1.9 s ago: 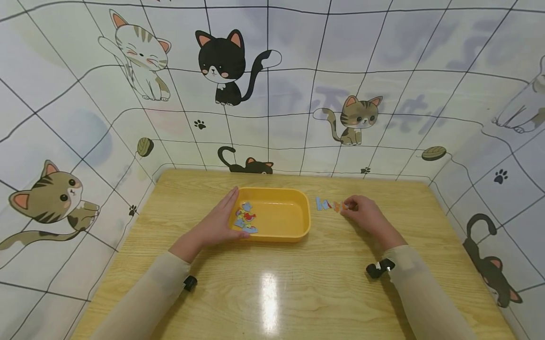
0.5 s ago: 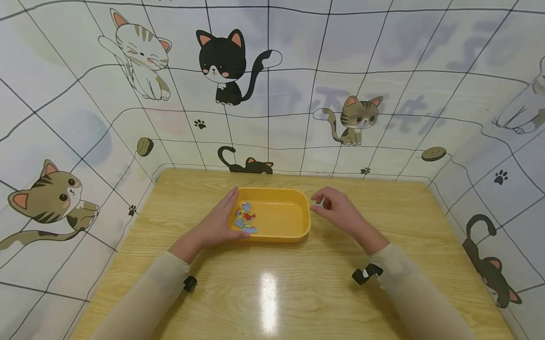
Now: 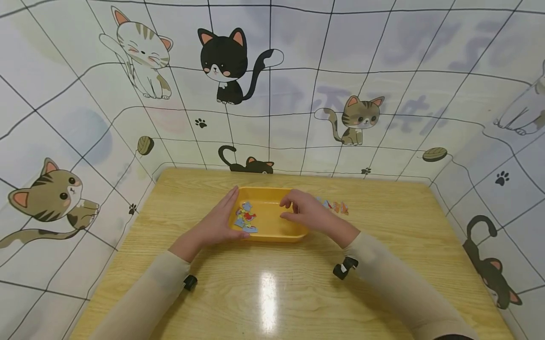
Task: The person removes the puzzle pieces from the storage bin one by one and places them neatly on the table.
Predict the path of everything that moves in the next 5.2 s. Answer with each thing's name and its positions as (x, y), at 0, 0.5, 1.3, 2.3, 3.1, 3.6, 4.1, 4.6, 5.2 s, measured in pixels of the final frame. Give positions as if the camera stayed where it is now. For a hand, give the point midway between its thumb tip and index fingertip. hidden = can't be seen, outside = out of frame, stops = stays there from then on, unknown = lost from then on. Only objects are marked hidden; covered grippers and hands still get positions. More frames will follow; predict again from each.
red puzzle piece: (249, 215) (249, 215) (249, 215) (248, 215) (248, 217) (248, 215) (250, 214) (257, 209) (276, 202)
right hand: (284, 212) (268, 214) (251, 218) (250, 218) (252, 219) (250, 218) (252, 218) (259, 213) (278, 203)

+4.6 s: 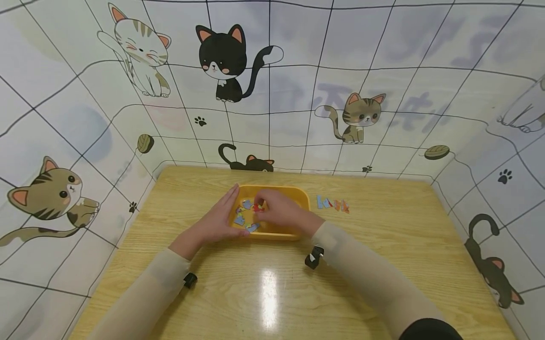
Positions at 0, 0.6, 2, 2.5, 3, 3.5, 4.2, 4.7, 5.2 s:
red puzzle piece: (257, 208) (276, 200) (330, 196) (348, 197) (355, 202) (355, 205) stops
right hand: (259, 212) (277, 201) (332, 197) (350, 198) (357, 204) (357, 207) (357, 207) (357, 206) (344, 194)

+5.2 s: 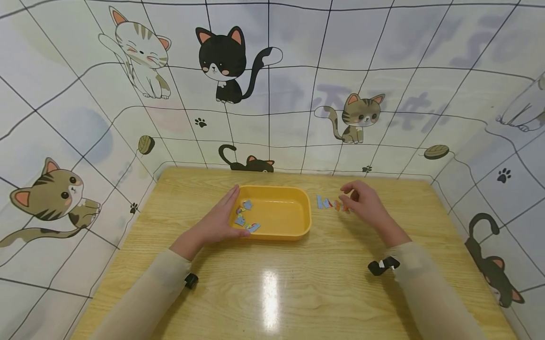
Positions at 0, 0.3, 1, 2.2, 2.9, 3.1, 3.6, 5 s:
rounded light blue puzzle piece: (248, 205) (248, 205) (248, 205) (247, 207) (247, 208) (247, 208) (247, 208) (265, 207)
right hand: (344, 194) (318, 194) (265, 205) (252, 209) (248, 210) (248, 210) (248, 211) (265, 209)

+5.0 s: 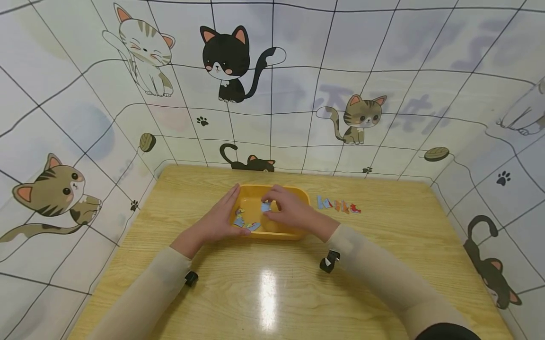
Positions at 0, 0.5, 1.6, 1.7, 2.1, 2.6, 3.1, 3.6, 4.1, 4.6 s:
rounded light blue puzzle piece: (266, 207) (284, 204) (335, 198) (339, 197) (351, 198) (360, 200) (367, 203) (367, 206) stops
right hand: (266, 209) (284, 206) (337, 199) (341, 199) (352, 200) (361, 201) (368, 204) (369, 209) stops

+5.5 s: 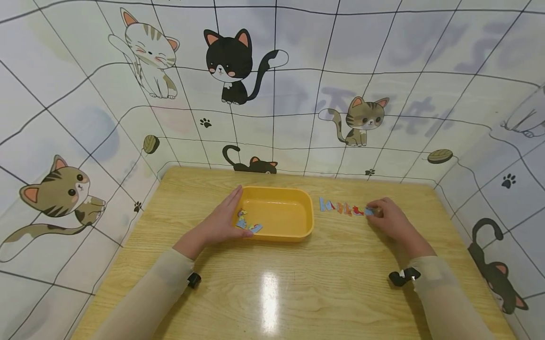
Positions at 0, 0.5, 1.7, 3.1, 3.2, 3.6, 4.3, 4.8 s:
elongated light blue puzzle piece: (255, 229) (255, 229) (255, 229) (254, 225) (254, 225) (255, 224) (259, 221) (268, 209)
right hand: (371, 212) (352, 201) (270, 216) (261, 226) (260, 225) (257, 225) (262, 221) (271, 210)

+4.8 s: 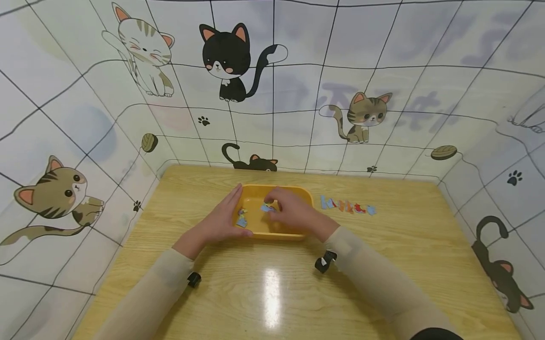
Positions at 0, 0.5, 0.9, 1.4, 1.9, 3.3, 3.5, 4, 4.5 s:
elongated light blue puzzle piece: (267, 208) (284, 201) (299, 198) (324, 197) (352, 201) (382, 209) stops
right hand: (271, 209) (287, 202) (303, 198) (329, 198) (355, 201) (388, 210) stops

